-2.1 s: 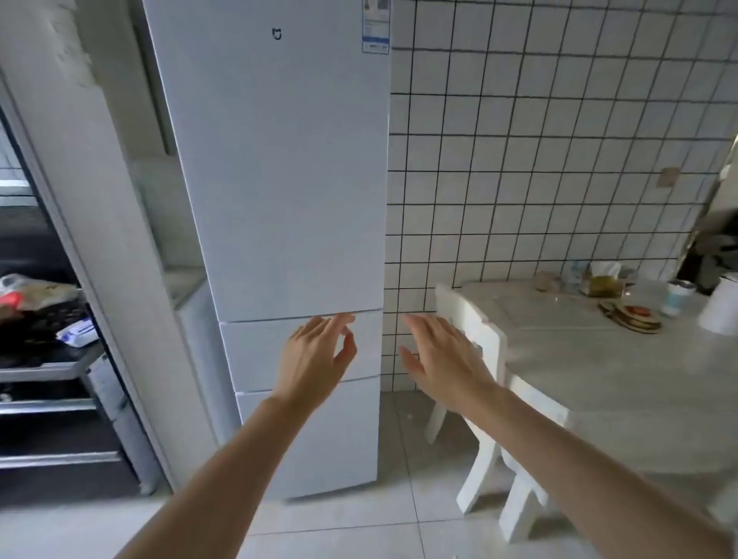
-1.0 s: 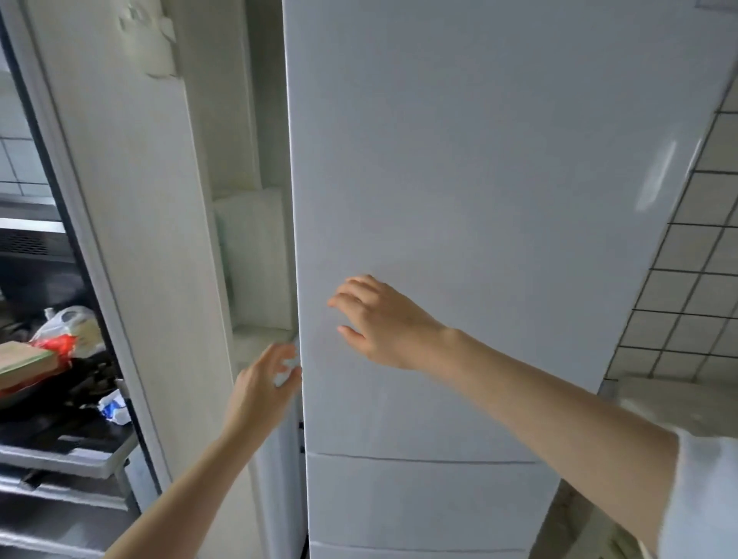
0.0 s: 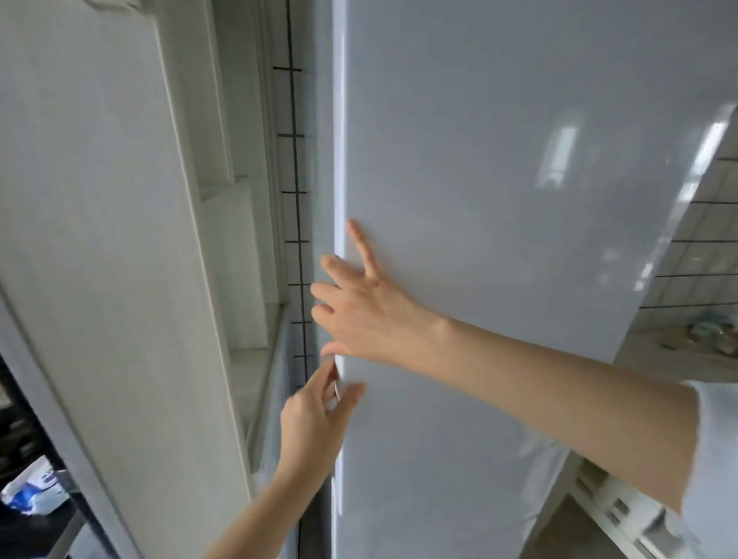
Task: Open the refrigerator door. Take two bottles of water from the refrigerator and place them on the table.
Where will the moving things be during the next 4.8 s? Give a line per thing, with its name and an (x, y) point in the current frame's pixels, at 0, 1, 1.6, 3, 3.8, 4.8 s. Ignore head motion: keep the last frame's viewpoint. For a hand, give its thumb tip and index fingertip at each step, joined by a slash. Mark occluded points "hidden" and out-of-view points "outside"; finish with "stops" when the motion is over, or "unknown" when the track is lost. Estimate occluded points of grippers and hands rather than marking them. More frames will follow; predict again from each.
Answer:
white upper refrigerator door: (496, 225) (587, 305) outside (733, 269) (686, 295) (686, 295)
left hand: (361, 382)/(350, 372) outside/(530, 511) outside outside outside (471, 390)/(476, 376)
right hand: (336, 344)/(350, 307) (652, 539)/(734, 418) unknown

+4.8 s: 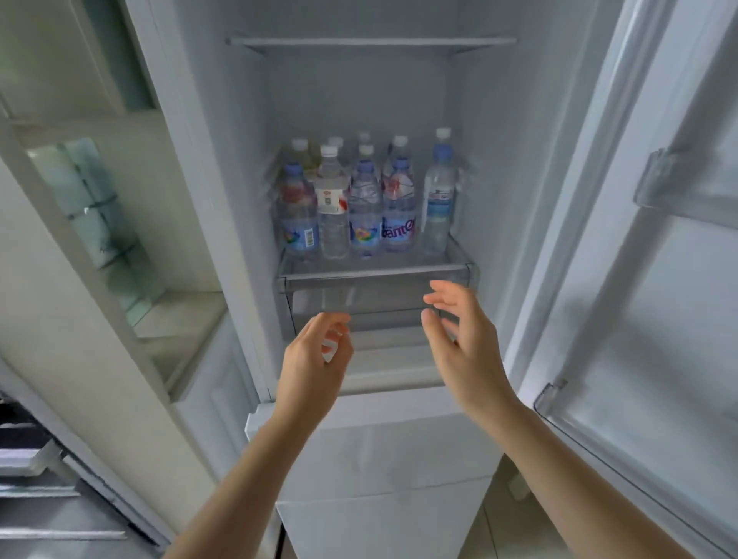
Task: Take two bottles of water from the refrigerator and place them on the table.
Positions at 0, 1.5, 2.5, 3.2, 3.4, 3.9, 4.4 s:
blue-capped water bottle with blue barcode label: (299, 216) (297, 209) (321, 249) outside outside hidden hidden
tall clear water bottle with plain blue cap: (438, 202) (438, 196) (431, 242) outside outside hidden hidden
left hand: (344, 337)/(350, 322) (321, 213)/(293, 209) (344, 263)/(318, 244) outside outside unknown
right hand: (428, 310)/(430, 285) (422, 203)/(441, 193) (403, 241)/(435, 231) outside outside unknown

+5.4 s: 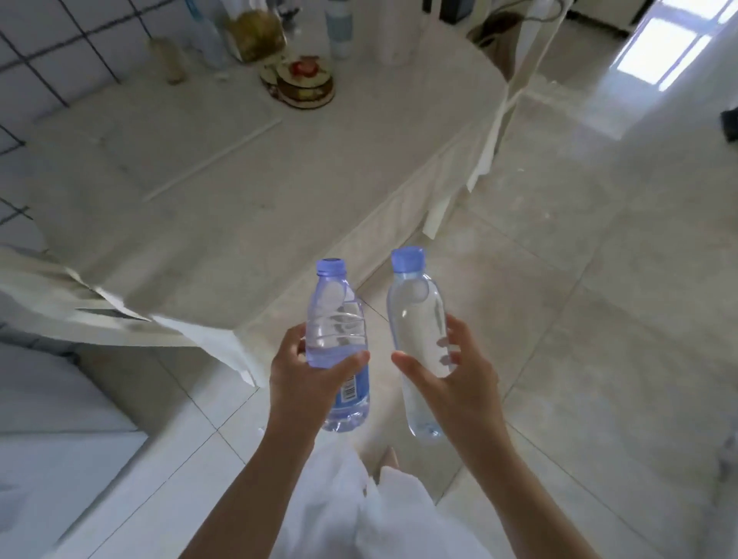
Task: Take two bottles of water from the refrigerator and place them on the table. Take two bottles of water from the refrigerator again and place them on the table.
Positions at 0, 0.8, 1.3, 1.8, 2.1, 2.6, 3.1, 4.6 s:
blue-capped water bottle with blue barcode label: (338, 346) (197, 168) (156, 158) (149, 161) (148, 157) (152, 164) (152, 164) hidden
tall clear water bottle with plain blue cap: (419, 342) (240, 136) (194, 108) (179, 132) (178, 130) (182, 135) (182, 135) hidden
left hand: (362, 353)/(328, 330) (215, 153)/(185, 167) (178, 144)/(155, 161) (165, 149)/(157, 156) (171, 151)/(133, 139) (165, 175)/(149, 174) (177, 213)/(164, 206) outside
right hand: (395, 358)/(429, 320) (234, 164)/(239, 127) (190, 133)/(194, 107) (178, 151)/(180, 126) (180, 152)/(172, 119) (197, 150)/(199, 134) (215, 199)/(211, 180) outside

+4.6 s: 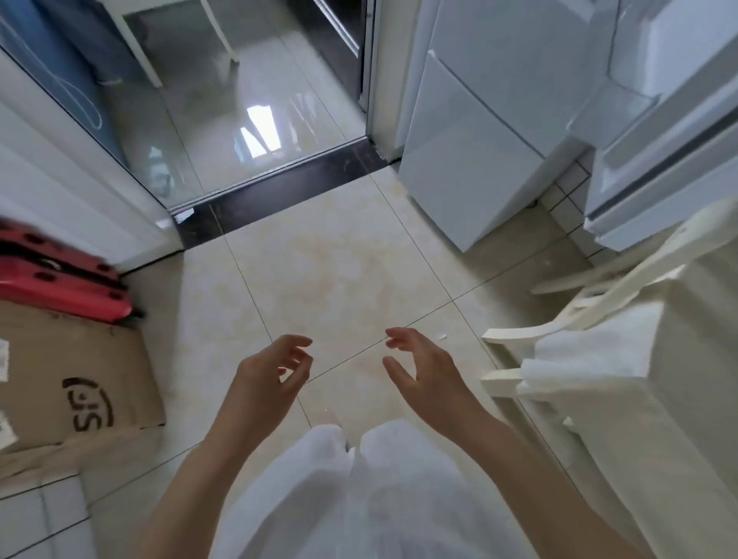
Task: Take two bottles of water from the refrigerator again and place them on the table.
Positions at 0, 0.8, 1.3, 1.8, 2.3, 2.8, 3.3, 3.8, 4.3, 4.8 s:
left hand: (305, 365)/(313, 349) (354, 75)/(361, 53) outside outside outside outside outside outside outside outside
right hand: (385, 357)/(387, 330) (398, 59)/(407, 40) outside outside outside outside outside outside outside outside

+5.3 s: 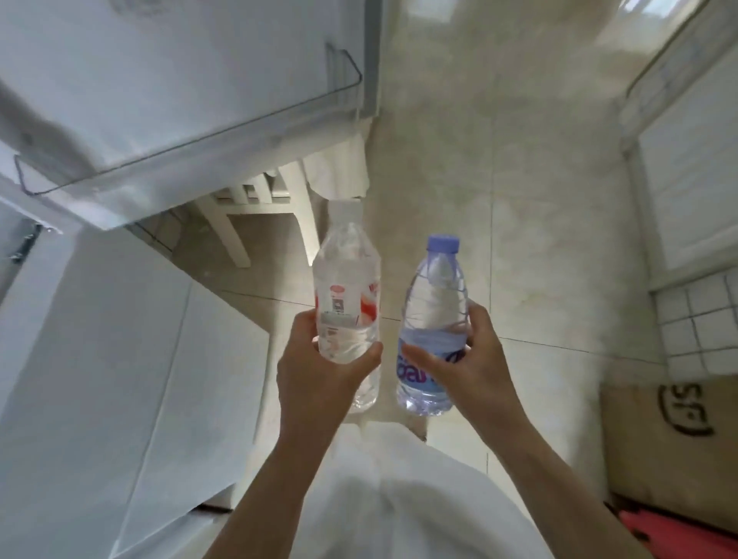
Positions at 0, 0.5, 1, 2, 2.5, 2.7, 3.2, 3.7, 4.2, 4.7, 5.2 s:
white-capped water bottle with red and white label: (347, 305) (483, 242) (488, 105) outside outside outside outside outside outside outside outside
blue-capped water bottle with purple Ganten lettering: (434, 328) (561, 272) (548, 130) outside outside outside outside outside outside outside outside
left hand: (386, 343)/(338, 308) (511, 275)/(474, 249) (508, 133)/(476, 117) outside outside outside outside outside outside outside outside
right hand: (406, 349)/(439, 299) (543, 273)/(563, 256) (526, 128)/(553, 119) outside outside outside outside outside outside outside outside

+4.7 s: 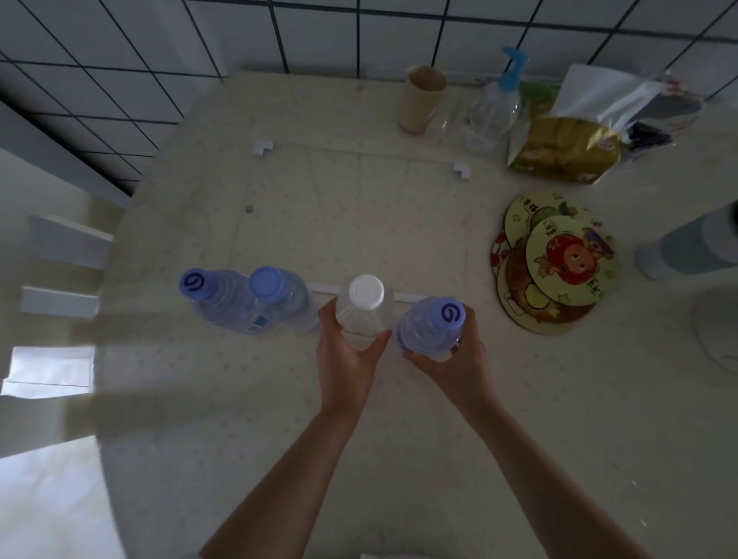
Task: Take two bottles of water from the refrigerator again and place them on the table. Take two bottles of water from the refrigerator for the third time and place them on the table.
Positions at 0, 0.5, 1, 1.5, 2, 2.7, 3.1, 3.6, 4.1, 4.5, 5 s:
left hand: (392, 332)/(346, 299) (368, 347)/(339, 315) (317, 522)/(311, 496) outside outside outside outside outside outside outside outside
right hand: (407, 350)/(430, 310) (417, 373)/(450, 346) (377, 538)/(392, 482) outside outside outside outside outside outside outside outside

